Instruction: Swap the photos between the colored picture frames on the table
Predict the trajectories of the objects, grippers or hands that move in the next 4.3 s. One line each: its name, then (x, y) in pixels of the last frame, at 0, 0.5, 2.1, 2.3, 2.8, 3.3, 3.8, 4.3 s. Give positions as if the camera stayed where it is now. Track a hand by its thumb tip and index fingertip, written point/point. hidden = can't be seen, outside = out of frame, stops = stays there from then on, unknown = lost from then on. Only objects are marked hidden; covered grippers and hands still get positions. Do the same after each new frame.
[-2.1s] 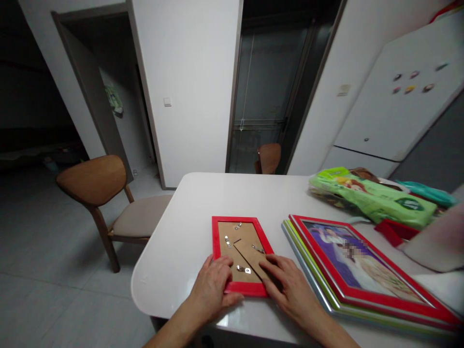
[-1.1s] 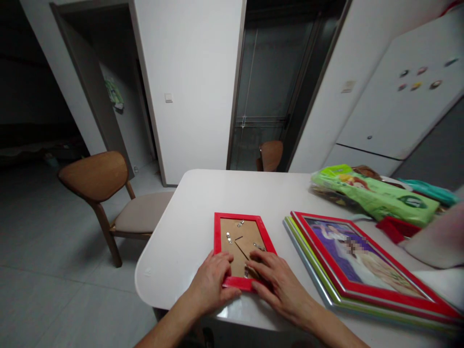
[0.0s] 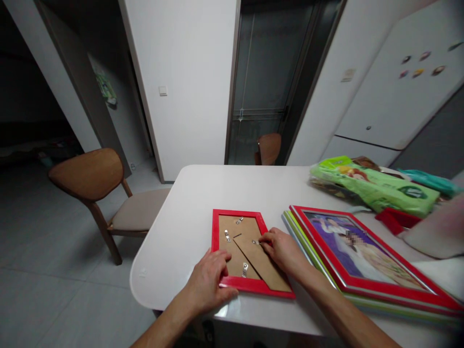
red picture frame (red-dress couple photo): (244, 249) (248, 260) (241, 261) (239, 262) (241, 260) (244, 263) (259, 278) hidden
brown backing board with stand: (244, 247) (248, 255) (248, 253) (247, 252) (247, 255) (246, 256) (250, 256) (267, 228)
left hand: (233, 294)/(230, 281) (235, 300)/(232, 282) (235, 302)/(234, 287) (235, 303)/(235, 288) (237, 308)/(235, 288) (237, 308)/(236, 287) (243, 304)/(242, 280) (300, 288)/(273, 247)
right hand: (264, 241)/(259, 244) (264, 238)/(259, 239) (227, 242)/(227, 253) (227, 242)/(226, 250) (242, 224)/(240, 228) (243, 221)/(243, 224) (280, 232)/(274, 227) (296, 243)/(281, 231)

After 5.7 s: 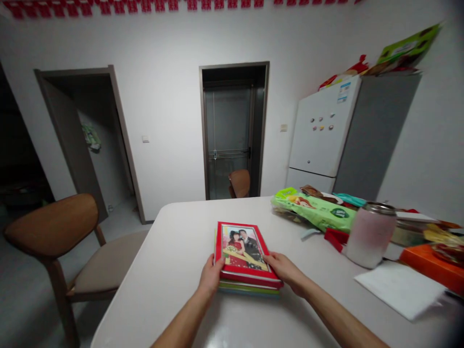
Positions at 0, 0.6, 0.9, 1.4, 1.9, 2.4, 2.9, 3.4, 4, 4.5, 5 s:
red picture frame (red-dress couple photo): (243, 251) (208, 243) (208, 243) (208, 243) (208, 243) (212, 248) (256, 315) (226, 328) (228, 298) stops
brown backing board with stand: hidden hidden hidden hidden hidden hidden (256, 310) (226, 325) (228, 296) (226, 294) (221, 294)
photo of couple in red dress and dark suit: (243, 247) (201, 242) (201, 242) (201, 242) (201, 242) (210, 246) hidden hidden hidden hidden hidden
red picture frame with purple wedding photo: (246, 281) (208, 227) stops
lime green picture frame: (246, 288) (207, 248) stops
right hand: (260, 253)/(254, 261) (234, 231)/(236, 223) (224, 221)/(234, 194) (234, 215)/(227, 229) (217, 224)/(217, 244) (218, 280)/(212, 268) (292, 274)/(280, 258) (248, 299)/(242, 284) (244, 271)/(243, 267) (243, 281)/(238, 280) (233, 310)/(225, 305)

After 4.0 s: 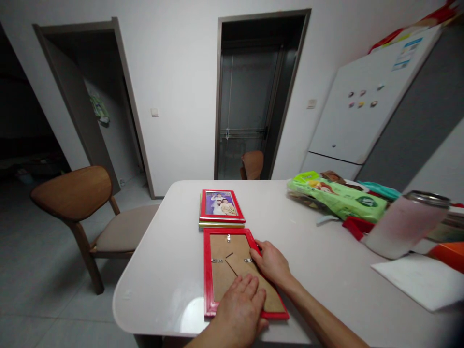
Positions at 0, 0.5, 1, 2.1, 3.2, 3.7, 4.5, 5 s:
red picture frame (red-dress couple photo): (238, 270) (236, 268) (236, 270) (236, 270) (236, 270) (238, 269) (248, 268) (249, 271)
brown backing board with stand: (237, 268) (236, 266) (231, 266) (231, 266) (231, 262) (176, 268) stops
photo of couple in red dress and dark suit: hidden hidden hidden hidden hidden (236, 267) (244, 258) (207, 259)
left hand: (270, 324)/(270, 291) (214, 269)/(208, 245) (213, 268)/(209, 245) (212, 268)/(207, 245) (216, 263)/(211, 247) (163, 257)/(165, 261) (265, 300)/(249, 252) (190, 266)/(188, 247)
right hand: (254, 248)/(253, 244) (253, 257)/(248, 255) (243, 281)/(235, 276) (226, 241)/(226, 243) (240, 267)/(235, 256) (255, 261)/(256, 251) (261, 252)/(266, 232) (270, 257)/(267, 244)

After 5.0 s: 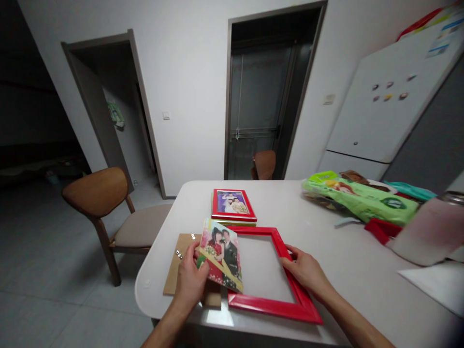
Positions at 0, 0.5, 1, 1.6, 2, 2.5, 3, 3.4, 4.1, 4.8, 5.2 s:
brown backing board with stand: (187, 268) (187, 268) (187, 268) (187, 268) (187, 268) (187, 268) (187, 268) (187, 268) (187, 268) (193, 261) (197, 266)
photo of couple in red dress and dark suit: (220, 255) (225, 262) (225, 254) (258, 259) (266, 263) (263, 264) (264, 261) (262, 262) (258, 263) stops
left hand: (205, 260)/(202, 243) (202, 276)/(201, 256) (225, 291)/(232, 259) (236, 263)/(229, 243) (247, 291)/(245, 263) (251, 297)/(251, 271) (249, 298)/(248, 268) (250, 297)/(250, 269) (211, 299)/(210, 260) (192, 298)/(190, 265) (191, 298)/(188, 265)
right hand: (284, 256)/(281, 244) (280, 254)/(280, 243) (233, 244)/(227, 238) (272, 248)/(270, 235) (275, 246)/(267, 236) (272, 246)/(271, 242) (273, 244)/(271, 234) (271, 247)/(267, 236) (255, 253)/(252, 246) (207, 284)/(203, 254) (207, 293)/(202, 263)

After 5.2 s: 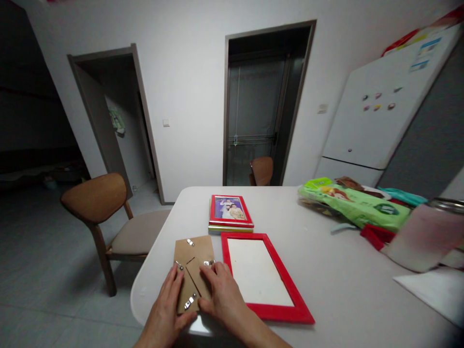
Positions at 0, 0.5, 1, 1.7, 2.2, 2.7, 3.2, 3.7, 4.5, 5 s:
red picture frame (red-dress couple photo): (258, 273) (258, 273) (258, 273) (256, 272) (258, 273) (254, 270) (253, 274) (253, 276) (257, 275) (293, 264)
brown backing board with stand: (194, 272) (250, 267) (251, 269) (256, 269) (257, 270) (253, 266) (251, 271) (250, 271) (257, 272) (289, 261)
left hand: (188, 306)/(185, 271) (250, 308)/(244, 268) (250, 298)/(249, 277) (263, 319)/(251, 284) (260, 324)/(250, 286) (259, 325)/(250, 297) (258, 332)/(249, 290) (258, 332)/(250, 296) (256, 328)/(247, 291) (294, 310)/(273, 276)
right hand: (204, 300)/(199, 269) (271, 286)/(263, 268) (270, 291)/(263, 273) (273, 262)/(268, 264) (277, 267)/(270, 268) (260, 308)/(251, 304) (240, 262)/(235, 264) (240, 258)/(236, 259) (265, 235)/(263, 237) (286, 262)/(272, 255)

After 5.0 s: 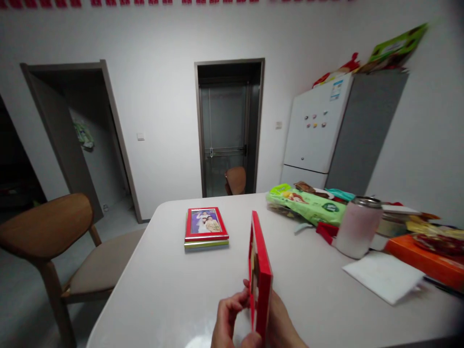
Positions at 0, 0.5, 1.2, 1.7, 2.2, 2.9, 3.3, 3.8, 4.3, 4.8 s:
red picture frame (red-dress couple photo): (260, 276) (295, 269) (291, 269) stops
red picture frame with purple wedding photo: (205, 222) (205, 222) (205, 222) (211, 251) (228, 309) (224, 307) (223, 310) (221, 307) (222, 307) (219, 294)
left hand: (257, 328)/(242, 292) (287, 301)/(275, 274) (224, 269)/(218, 261) (199, 260)/(200, 253) outside/(265, 328) outside/(218, 309) outside/(218, 322) outside/(214, 342) outside/(214, 337) outside/(214, 324)
right hand: (255, 274)/(245, 267) (302, 251)/(297, 246) (217, 241)/(212, 229) (215, 283)/(210, 265) (245, 284)/(237, 273) (243, 292)/(237, 282) (235, 286)/(231, 279) (201, 287)/(201, 294) (214, 273)/(210, 263) (222, 317)/(218, 318)

